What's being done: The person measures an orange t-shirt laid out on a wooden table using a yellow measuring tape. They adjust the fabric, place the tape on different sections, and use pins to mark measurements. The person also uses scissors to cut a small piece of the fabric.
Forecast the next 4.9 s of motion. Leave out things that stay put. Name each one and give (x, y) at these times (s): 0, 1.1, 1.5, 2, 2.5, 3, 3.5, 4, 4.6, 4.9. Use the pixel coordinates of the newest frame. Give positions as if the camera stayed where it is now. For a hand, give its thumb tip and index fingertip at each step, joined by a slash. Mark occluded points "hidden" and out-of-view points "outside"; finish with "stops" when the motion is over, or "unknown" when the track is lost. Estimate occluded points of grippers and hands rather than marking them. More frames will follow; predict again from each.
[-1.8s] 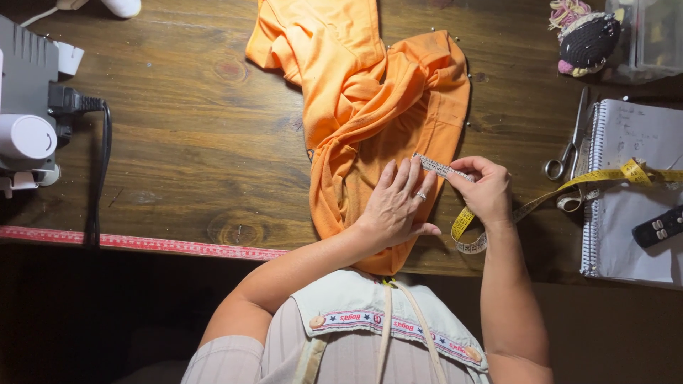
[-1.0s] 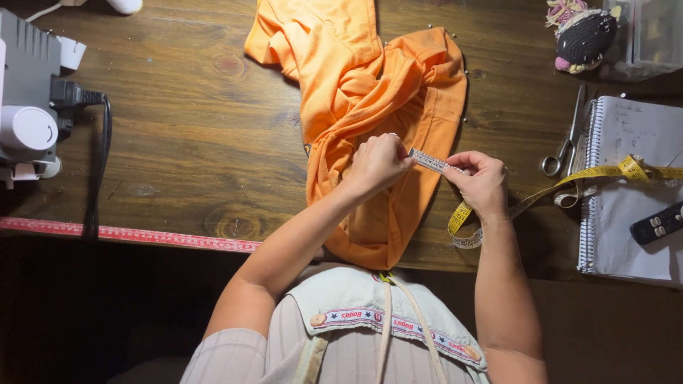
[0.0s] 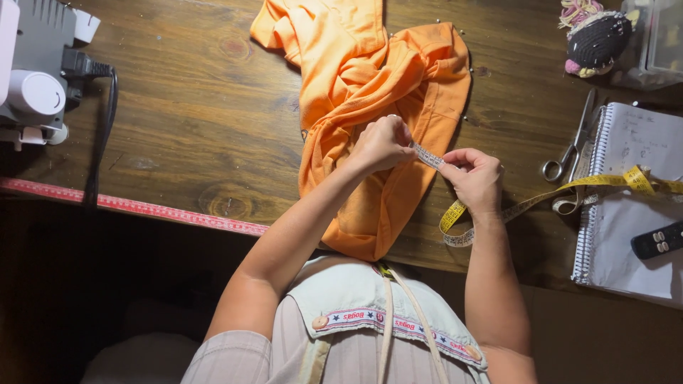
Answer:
yellow measuring tape: (563, 188) (562, 185) (560, 184) (561, 185) (560, 186) (578, 180) stops
left hand: (412, 154)/(408, 145) (401, 141)/(398, 122) (401, 142)/(404, 122) (400, 149)/(397, 127) (427, 192)/(427, 159) (425, 193)/(428, 160) (434, 179)/(428, 164) (428, 180)/(425, 162) (427, 180)/(422, 157) (427, 187)/(431, 153)
right hand: (440, 165)/(443, 157) (434, 161)/(438, 154) (437, 163)/(438, 154) (437, 164)/(438, 154) (438, 163)/(440, 154) (506, 170)/(505, 159) (445, 142)/(445, 133) (447, 117)/(454, 113) (626, 33)/(637, 14) (613, 16)/(617, 11)

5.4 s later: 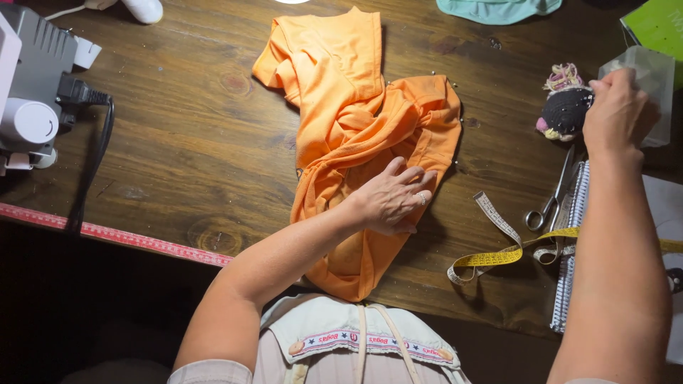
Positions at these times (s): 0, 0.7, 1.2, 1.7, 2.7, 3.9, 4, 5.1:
metal scissors: (556, 197) (556, 197) (556, 197) (556, 197) (556, 197) (556, 197) (556, 197) (542, 203)
left hand: (413, 234)/(425, 195) (413, 234)/(412, 210) (416, 235)/(413, 215) (414, 205)/(418, 199) (416, 205)/(422, 182) (424, 172)/(426, 155) (432, 178)/(434, 168) (434, 156)/(440, 143)
right hand: (600, 82)/(605, 88) (437, 202)/(440, 209) (431, 213)/(438, 219) (429, 211)/(431, 215) (427, 203)/(424, 213) (461, 182)/(470, 182) (464, 184)/(474, 186) (517, 223)/(556, 205)

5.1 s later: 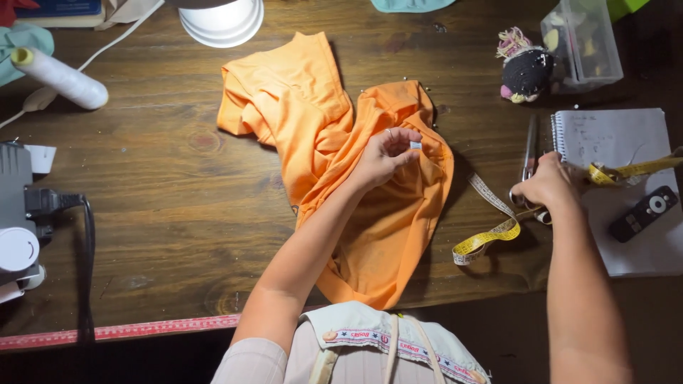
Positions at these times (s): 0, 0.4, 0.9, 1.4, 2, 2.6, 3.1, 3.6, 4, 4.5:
metal scissors: (529, 165) (507, 173) (471, 182) (464, 174) (451, 168) (453, 170) (456, 173) (458, 171) (462, 171) (519, 138)
small white garment label: (415, 145) (416, 147) (417, 150) (418, 152) (420, 154) (422, 154) (426, 157) (429, 159) hidden hidden
left hand: (418, 153)/(420, 139) (419, 160)/(422, 139) (417, 164)/(423, 141) (418, 163)/(425, 144) (416, 168)/(429, 144) (419, 169)/(432, 139) (416, 149)/(433, 134) (432, 156)/(436, 136) (427, 147)/(430, 129) (122, 172)/(125, 164)
right hand: (512, 191)/(542, 163) (504, 200)/(518, 163) (480, 225)/(478, 183) (483, 216)/(471, 176) (466, 205)/(451, 169) (472, 205)/(451, 173) (480, 205)/(460, 171) (485, 205)/(464, 170) (487, 210)/(470, 169) (515, 168)/(524, 147)

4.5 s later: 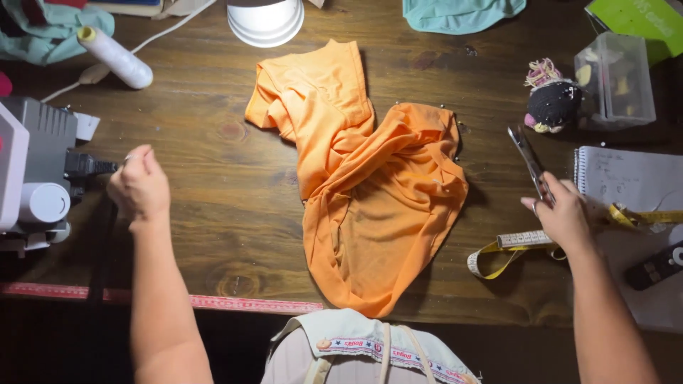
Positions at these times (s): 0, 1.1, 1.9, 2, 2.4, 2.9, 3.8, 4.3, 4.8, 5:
left hand: (150, 152)/(153, 146) (436, 75)/(454, 60) (406, 243)/(408, 192) (399, 248)/(403, 194) (351, 295)/(358, 272) (358, 298)/(347, 290) (388, 309)/(374, 262) (391, 298)/(377, 285) (378, 275)/(370, 265) (386, 270)/(390, 255)
right hand: (527, 201)/(539, 181) (421, 281)/(425, 281) (442, 169)/(454, 166) (444, 163)/(452, 164) (459, 216)/(463, 215) (436, 263)/(428, 255) (408, 234)/(413, 223) (423, 213)/(416, 206) (406, 283)/(412, 276) (406, 293)/(415, 279)

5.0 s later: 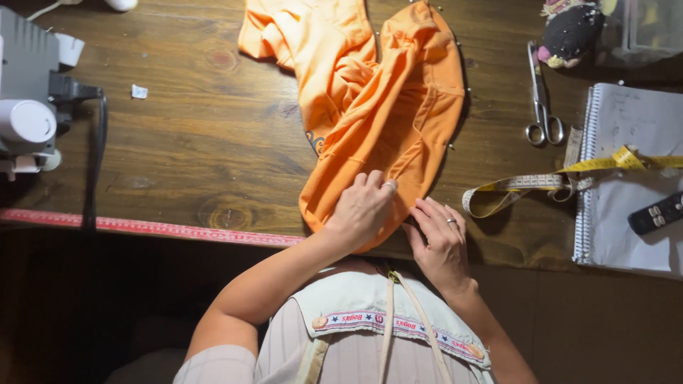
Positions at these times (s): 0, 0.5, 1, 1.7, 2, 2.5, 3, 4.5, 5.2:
yellow measuring tape: (568, 170) (568, 170) (557, 176) (553, 173) stops
left hand: (383, 205)/(388, 188) (423, 221)/(430, 180) (431, 202)/(422, 154) (380, 193)/(381, 187) (382, 190)/(391, 172) (389, 190)/(392, 167) (396, 202)/(392, 166) (419, 201)/(412, 202) (430, 222)/(424, 183)
right hand: (402, 223)/(412, 210) (503, 194)/(513, 174) (562, 174)/(562, 178) (413, 179)/(414, 177) (409, 175)/(413, 173) (423, 185)/(432, 181) (428, 190)/(431, 185) (433, 191)/(436, 186) (433, 188)/(433, 170)

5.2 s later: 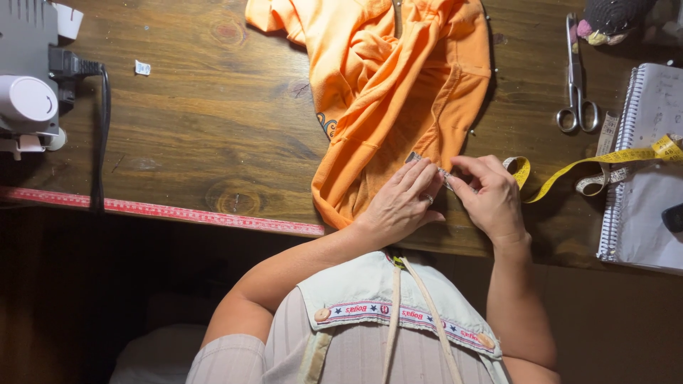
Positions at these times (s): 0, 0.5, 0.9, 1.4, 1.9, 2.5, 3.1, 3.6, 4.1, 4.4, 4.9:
yellow measuring tape: (585, 160) (587, 160) (585, 160) (587, 163) (586, 162) (581, 159) (588, 158) (599, 160) (617, 146) stops
left hand: (447, 215)/(443, 173) (447, 217)/(443, 175) (446, 216)/(439, 177) (444, 217)/(441, 176) (444, 216)/(440, 176) (445, 217)/(441, 174) (444, 217)/(437, 186) (437, 184)/(430, 189) (445, 185)/(439, 182) (444, 186)/(442, 181) (439, 187)/(441, 181)
right hand: (452, 178)/(453, 159) (455, 171)/(445, 162) (437, 154)/(429, 139) (446, 154)/(428, 138) (431, 151)/(429, 140) (464, 177)/(462, 169) (462, 183)/(463, 174) (595, 147)/(605, 141) outside outside (624, 7)/outside

